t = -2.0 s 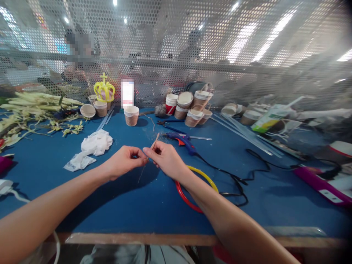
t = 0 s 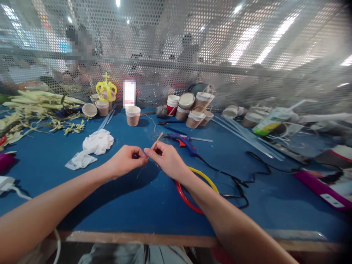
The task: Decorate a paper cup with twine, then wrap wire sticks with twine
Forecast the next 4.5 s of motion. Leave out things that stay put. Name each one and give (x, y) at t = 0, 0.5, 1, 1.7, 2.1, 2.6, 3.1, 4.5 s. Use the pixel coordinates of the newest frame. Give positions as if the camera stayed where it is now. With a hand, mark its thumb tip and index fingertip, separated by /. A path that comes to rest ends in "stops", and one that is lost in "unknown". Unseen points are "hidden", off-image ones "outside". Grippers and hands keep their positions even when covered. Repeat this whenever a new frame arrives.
thin wire stick wrapped in twine: (151, 152) (150, 152) (150, 152) (151, 148) (145, 141) (152, 146) (154, 145) (150, 127)
left hand: (148, 161)/(144, 164) (149, 160)/(144, 163) (150, 158)/(144, 163) (148, 156)/(143, 160) (146, 149)/(141, 152) (150, 155)/(145, 159) (148, 154)/(144, 158) (147, 134)/(143, 139)
right hand: (145, 150)/(152, 157) (145, 150)/(152, 156) (144, 149)/(148, 155) (146, 146)/(152, 154) (155, 138)/(161, 147) (146, 148)/(150, 153) (147, 148)/(151, 153) (144, 127)/(148, 133)

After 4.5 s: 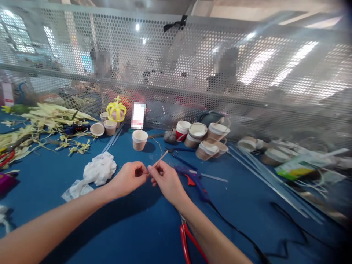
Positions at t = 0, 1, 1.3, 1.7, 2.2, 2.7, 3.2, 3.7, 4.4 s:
thin wire stick wrapped in twine: (154, 166) (153, 170) (152, 170) (153, 170) (151, 170) (151, 170) (151, 170) (151, 174) (151, 174)
left hand: (149, 175)/(145, 179) (148, 179)/(144, 184) (150, 178)/(144, 184) (147, 179)/(145, 181) (150, 181)/(144, 185) stops

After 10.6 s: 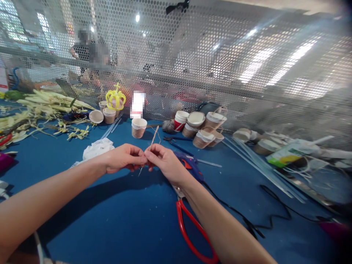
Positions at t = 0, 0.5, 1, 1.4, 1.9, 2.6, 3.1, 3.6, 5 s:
thin wire stick wrapped in twine: (150, 149) (153, 149) (153, 153) (152, 152) (154, 152) (156, 155) (153, 152) (156, 153) (157, 154)
left hand: (150, 161)/(144, 164) (149, 159)/(143, 163) (151, 165)/(146, 168) (153, 164)/(145, 167) (150, 169)/(147, 167) (153, 168)/(147, 171) (152, 165)/(146, 169) (151, 171)/(146, 169) (152, 167)/(147, 170)
right hand: (144, 154)/(146, 156) (145, 152)/(150, 158) (150, 146)/(154, 154) (147, 149)/(152, 158) (148, 153)/(151, 158) (148, 158)/(152, 165) (148, 157)/(150, 161) (150, 156)/(153, 161) (149, 157)/(156, 164)

